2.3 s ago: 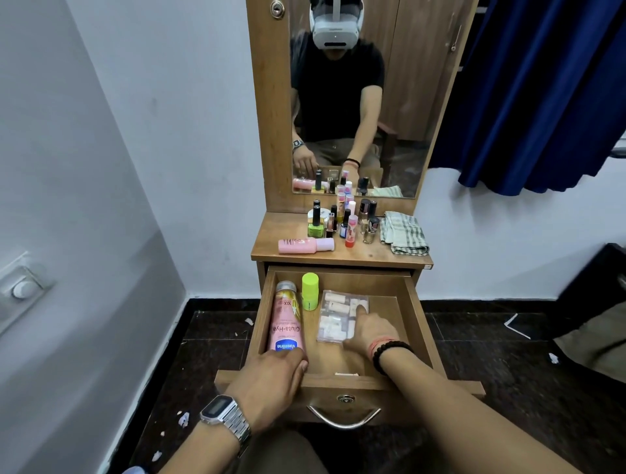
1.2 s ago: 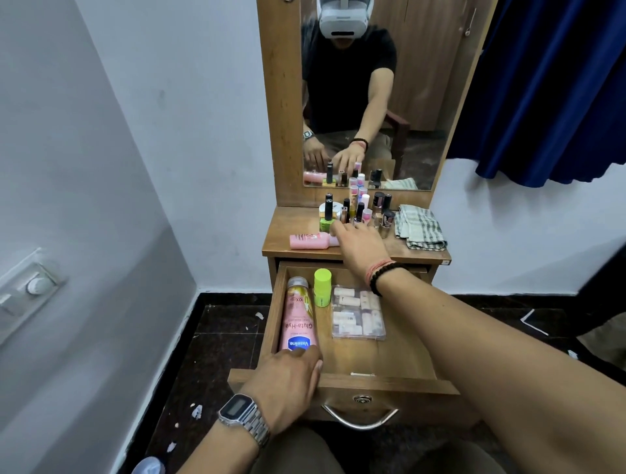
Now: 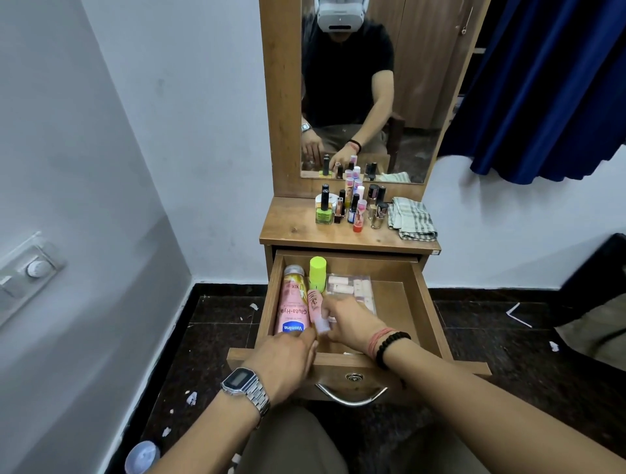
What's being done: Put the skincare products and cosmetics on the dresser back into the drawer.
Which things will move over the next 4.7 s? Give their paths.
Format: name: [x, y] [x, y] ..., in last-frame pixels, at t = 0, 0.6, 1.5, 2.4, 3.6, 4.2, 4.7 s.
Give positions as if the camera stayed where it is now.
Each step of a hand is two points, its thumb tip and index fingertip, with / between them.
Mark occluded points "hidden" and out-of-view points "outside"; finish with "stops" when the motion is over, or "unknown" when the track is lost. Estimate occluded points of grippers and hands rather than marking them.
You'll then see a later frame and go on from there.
glitter nail polish with dark cap: [377, 218] [377, 218] [377, 218] [398, 223] [341, 323] stops
right hand: [327, 331]/[325, 315] [325, 336]/[330, 316] [364, 267]/[361, 251] [403, 225]/[396, 221] [351, 321]/[333, 316] [368, 252]/[360, 245] [395, 201]/[374, 182]

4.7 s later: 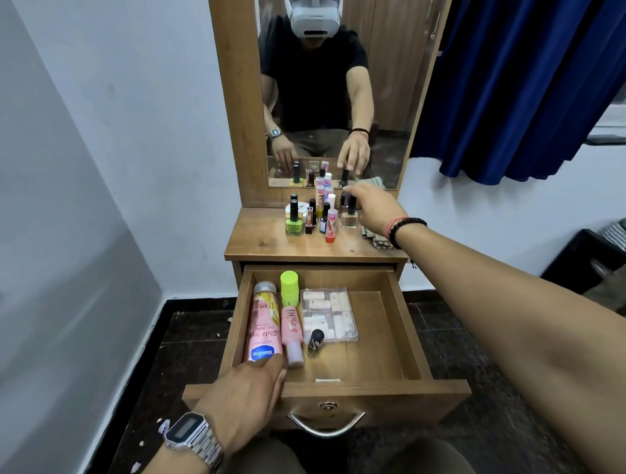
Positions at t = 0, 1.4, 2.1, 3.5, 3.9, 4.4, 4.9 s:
square beige nail polish with black cap: [350, 214] [363, 292] [361, 292] [359, 286] stops
green nail polish with black cap: [294, 221] [294, 221] [294, 221] [285, 224] [352, 281] [363, 303] [363, 303]
left hand: [288, 371]/[287, 365] [286, 387]/[292, 368] [283, 388]/[290, 370] [275, 376]/[283, 360] [296, 387]/[291, 368] stops
right hand: [367, 209]/[344, 189] [377, 282]/[365, 280] [365, 264]/[365, 266] [296, 208]/[289, 203] [349, 263]/[366, 263] [362, 293]/[374, 296] [358, 292]/[374, 288]

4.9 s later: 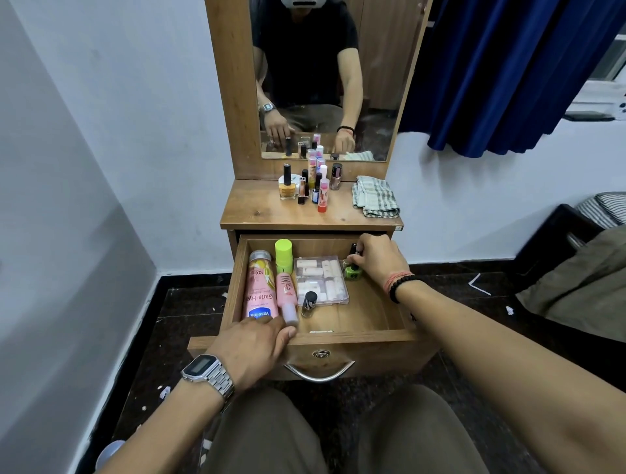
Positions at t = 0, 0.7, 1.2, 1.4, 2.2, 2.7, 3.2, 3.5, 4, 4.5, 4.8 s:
yellow nail polish with black cap: [288, 187] [288, 187] [288, 187] [288, 187] [290, 187] [319, 224] [364, 278] [366, 277] stops
left hand: [290, 333]/[287, 326] [297, 321]/[285, 319] [299, 258]/[301, 249] [293, 226]/[297, 215] [287, 175]/[291, 170] [314, 214]/[320, 203] [363, 271]/[367, 263] [363, 267]/[368, 260] [360, 267]/[366, 260] [340, 189]/[350, 182] [323, 177]/[328, 173]
right hand: [349, 258]/[363, 254] [347, 323]/[351, 312] [353, 328]/[348, 316] [354, 328]/[351, 323] [353, 326]/[353, 331] stops

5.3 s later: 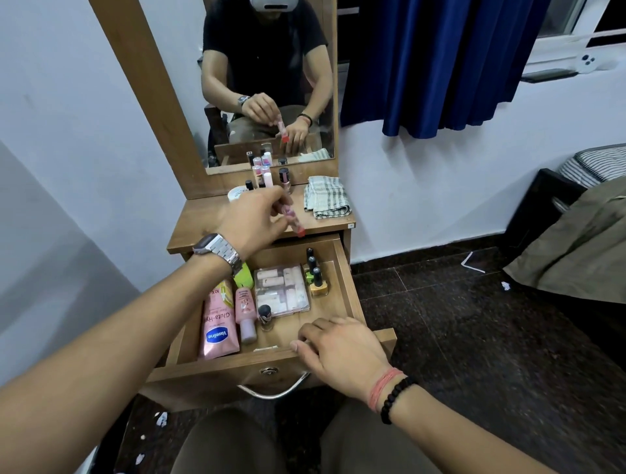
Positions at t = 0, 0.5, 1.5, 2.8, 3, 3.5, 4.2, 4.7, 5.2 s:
pink lip balm tube with red base: [292, 221] [287, 308] [281, 316] stops
slim peach cosmetic bottle with black cap: [248, 202] [248, 202] [248, 202] [281, 248] [296, 304] [297, 314] stops
dark brown nail polish with black cap: [252, 194] [252, 194] [252, 194] [252, 194] [252, 194] [252, 194] [252, 194] [251, 194] [257, 216]
left hand: [290, 214]/[289, 204] [286, 301]/[291, 289] [266, 225]/[267, 215] [285, 244]/[282, 236] [297, 299]/[303, 289] [305, 305]/[306, 290] [268, 230]/[274, 228] [245, 190]/[254, 178] [260, 207]/[251, 201]

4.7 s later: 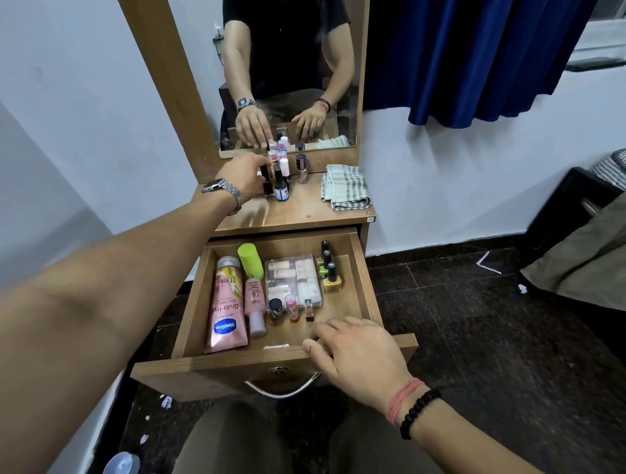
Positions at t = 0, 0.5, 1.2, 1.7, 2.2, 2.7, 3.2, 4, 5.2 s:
dark brown nail polish with black cap: [267, 182] [275, 206] [326, 306] stops
round white cream jar: [254, 184] [254, 184] [254, 184] [254, 184] [254, 184] [254, 184] [258, 185] [286, 329] [299, 336]
left hand: [261, 177]/[271, 164] [278, 196]/[269, 189] [339, 298]/[328, 285] [332, 300]/[326, 288] [287, 274]/[283, 274] [259, 192]/[253, 175] [265, 188]/[254, 180] [273, 340]/[310, 306] [283, 331]/[323, 327]
right hand: [305, 339]/[315, 343] [308, 340]/[315, 341] [309, 339]/[321, 344] [307, 340]/[318, 344] [322, 335]/[322, 336] [348, 375]/[349, 327] [352, 379]/[352, 326] [356, 386]/[355, 330] [355, 384]/[355, 331]

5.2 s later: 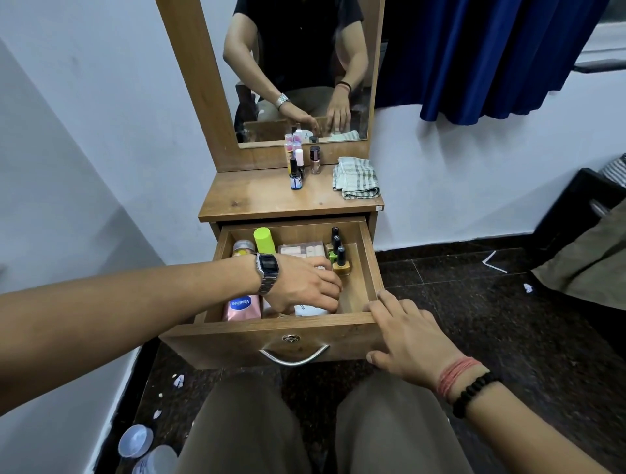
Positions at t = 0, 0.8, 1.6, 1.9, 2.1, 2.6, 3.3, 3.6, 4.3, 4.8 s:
dark nail polish with blue-white label: [295, 176] [295, 176] [295, 176] [295, 176] [296, 176] [331, 195] [347, 279] stops
left hand: [295, 306]/[332, 303] [292, 304]/[328, 302] [304, 285]/[323, 282] [284, 165]/[300, 149] [289, 167]/[297, 158] [327, 185]/[331, 175] [349, 269]/[350, 261] [350, 269]/[349, 261] [299, 174]/[305, 166] [298, 156]/[301, 149]

